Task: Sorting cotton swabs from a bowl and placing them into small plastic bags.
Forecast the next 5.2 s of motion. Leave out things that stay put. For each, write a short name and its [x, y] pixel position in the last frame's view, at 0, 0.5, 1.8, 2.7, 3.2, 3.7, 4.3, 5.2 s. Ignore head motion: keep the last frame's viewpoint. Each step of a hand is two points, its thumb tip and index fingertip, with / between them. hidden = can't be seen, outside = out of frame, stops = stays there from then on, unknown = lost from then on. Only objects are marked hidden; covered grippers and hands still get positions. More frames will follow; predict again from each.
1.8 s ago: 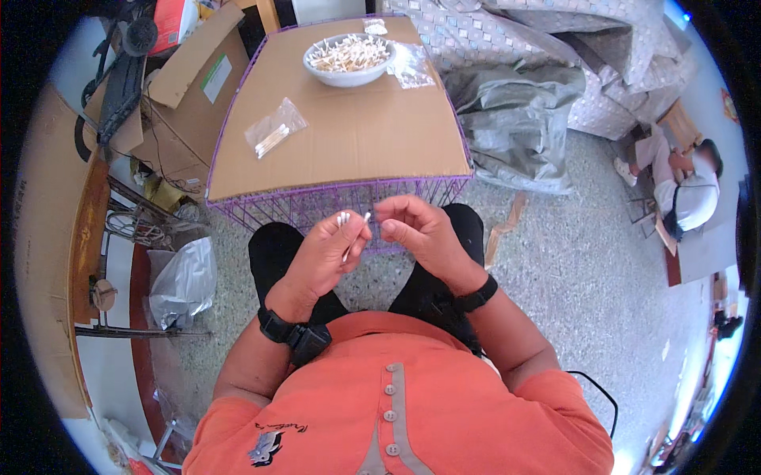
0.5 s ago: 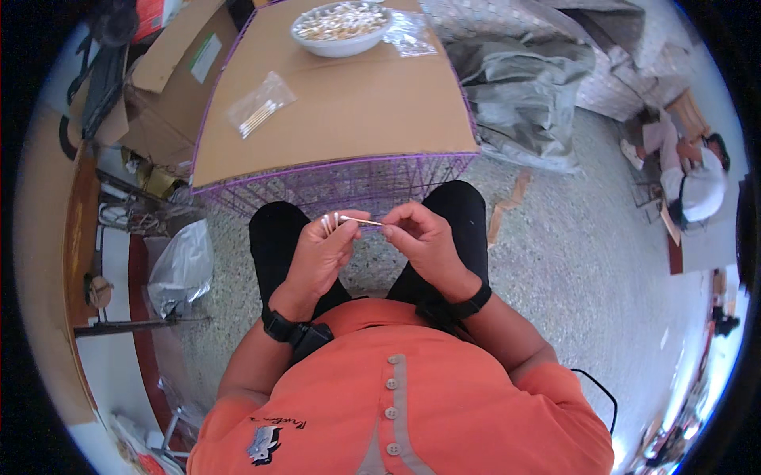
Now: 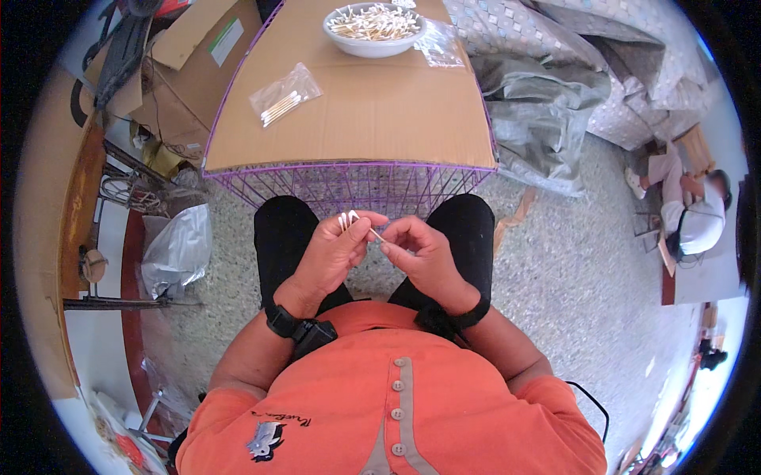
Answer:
small bunch of cotton swabs: [347, 223] [339, 199] [329, 106] [323, 106] [313, 104] [325, 120] [309, 110] [318, 111]
wooden cotton swab: [377, 235] [362, 215] hidden hidden hidden hidden hidden hidden
wooden cotton swab: hidden hidden hidden [413, 24] [363, 91] [365, 114] stops
left hand: [363, 218]/[379, 220] [355, 192]/[374, 207] [338, 104]/[343, 108] [332, 106]/[341, 111] [340, 101]/[347, 98] [345, 115]/[350, 116] [337, 108]/[340, 107] [344, 111]/[352, 106]
right hand: [384, 246]/[387, 237] [380, 250]/[382, 244] [396, 35]/[395, 33] [420, 30]/[420, 29] [388, 97]/[389, 96] [383, 113]/[384, 110] [373, 119]/[375, 114] [374, 119]/[374, 117]

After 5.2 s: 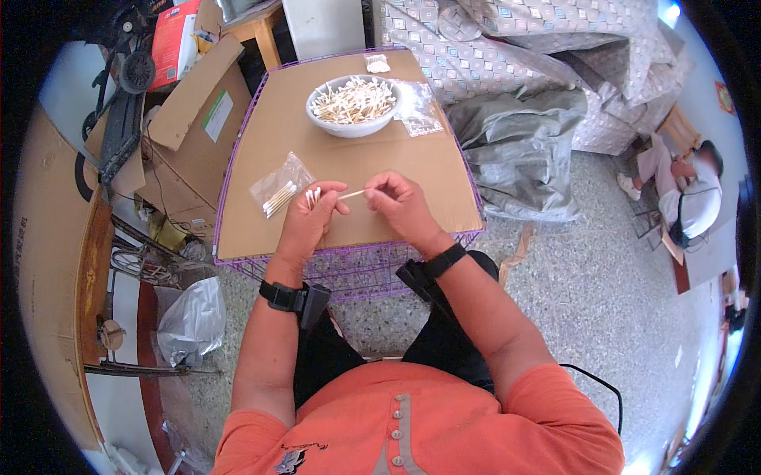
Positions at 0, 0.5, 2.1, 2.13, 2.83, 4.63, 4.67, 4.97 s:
small bunch of cotton swabs: [313, 198] [314, 200] [311, 197] [310, 196] [309, 204] [356, 284] stops
left hand: [337, 196]/[343, 190] [339, 200]/[343, 197] [326, 191]/[341, 197] [325, 190]/[340, 196] [309, 193]/[325, 203] [379, 287]/[385, 278] [379, 288]/[385, 278] [377, 293]/[381, 282]
right hand: [365, 199]/[365, 197] [372, 190]/[373, 186] [359, 208]/[361, 205] [360, 207]/[361, 205] [365, 204]/[364, 203] [357, 290]/[345, 273] [357, 294]/[347, 279] [355, 291]/[352, 280]

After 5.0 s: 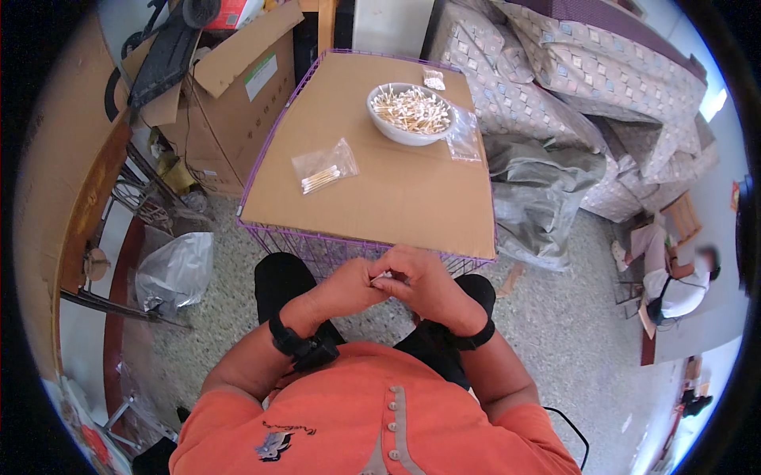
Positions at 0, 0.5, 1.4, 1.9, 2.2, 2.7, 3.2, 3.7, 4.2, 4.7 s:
small clear plastic bag with cotton swabs: [325, 166] [325, 166] [327, 167] [359, 200] [360, 200] [356, 208] [353, 209] [366, 216] [371, 214] [375, 218]
small bunch of cotton swabs: [380, 278] [381, 240] [396, 199] [396, 199] [398, 195] [399, 191] [397, 193] [398, 193] [405, 189] [407, 189]
left hand: [392, 291]/[396, 282] [377, 251]/[385, 252] [312, 168]/[311, 154] [339, 177]/[344, 160] [360, 170]/[383, 164] [364, 182]/[380, 183] [363, 192]/[371, 191] [372, 192]/[371, 188] [381, 188]/[382, 185] [385, 192]/[384, 189]
right hand: [380, 285]/[380, 274] [401, 238]/[401, 236] [413, 198]/[411, 198] [412, 201]/[411, 201] [416, 197]/[414, 197] [414, 192]/[413, 193] [413, 196]/[413, 195] [415, 196]/[414, 195] [422, 192]/[420, 193] [424, 191]/[424, 190]

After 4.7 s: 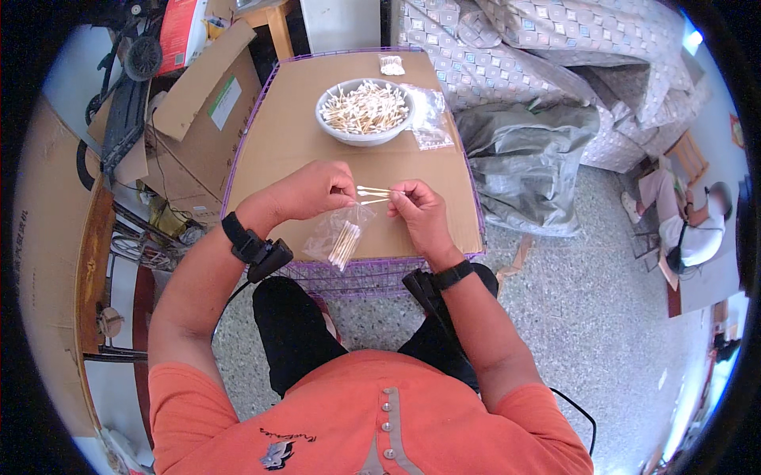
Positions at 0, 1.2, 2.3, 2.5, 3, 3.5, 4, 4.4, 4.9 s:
small clear plastic bag with cotton swabs: [340, 236] [350, 232] [339, 230] [331, 227] [310, 215] [308, 195] [302, 187] [279, 163] [274, 164]
small bunch of cotton swabs: [375, 195] [374, 201] [358, 202] hidden hidden hidden hidden hidden hidden
left hand: [348, 206]/[348, 202] [357, 197]/[351, 201] [352, 194]/[349, 198] [337, 188]/[336, 191] [321, 176]/[317, 179] [302, 161]/[298, 155] [308, 220]/[311, 205] [281, 187]/[285, 176] [330, 171]/[330, 165]
right hand: [393, 193]/[392, 192] [389, 199]/[388, 198] [370, 198]/[367, 189] [360, 200]/[350, 176] [351, 210]/[342, 165] [401, 204]/[396, 180] [396, 210]/[396, 180] [391, 209]/[393, 182] [386, 209]/[388, 186]

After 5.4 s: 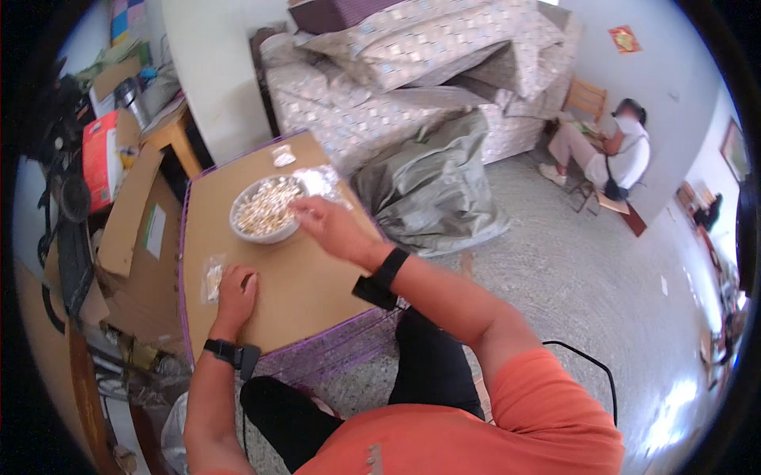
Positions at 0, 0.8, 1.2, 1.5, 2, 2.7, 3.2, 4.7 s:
wooden cotton swab: hidden hidden hidden hidden [286, 199] [276, 214] [277, 219] [232, 213]
left hand: [251, 278]/[251, 275] [254, 282]/[255, 277] [254, 282]/[254, 277] [248, 275]/[247, 271] [224, 208]/[228, 202] [261, 226]/[262, 217] [263, 225]/[264, 223] [234, 222]/[232, 211]
right hand: [299, 217]/[294, 206] [270, 221]/[269, 223] [264, 223]/[266, 226] [273, 204]/[271, 201] [300, 192]/[297, 193] [297, 206]/[294, 205] [291, 211]/[289, 210] [289, 189]/[283, 181]

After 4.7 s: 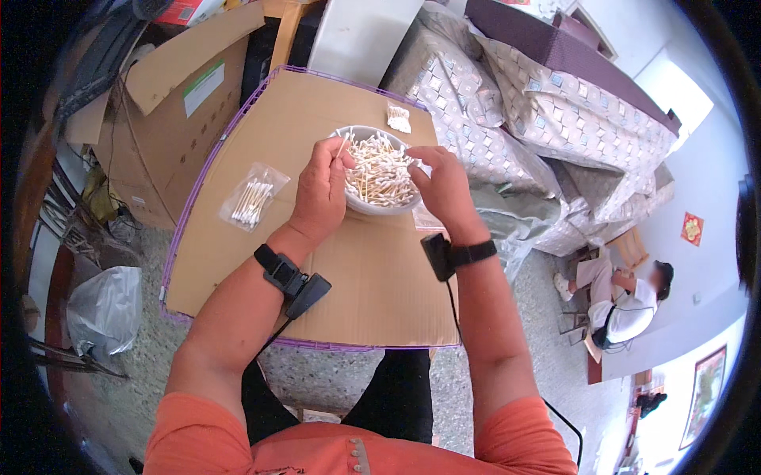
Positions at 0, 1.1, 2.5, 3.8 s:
wooden cotton swab: hidden [390, 178] [374, 166] [378, 179]
left hand: [337, 158]/[344, 144] [378, 187]/[381, 174] [367, 170]/[368, 168] [353, 168]/[358, 169]
right hand: [411, 169]/[411, 156] [406, 180]/[409, 178] [381, 181]/[379, 166] [379, 186]/[386, 183]

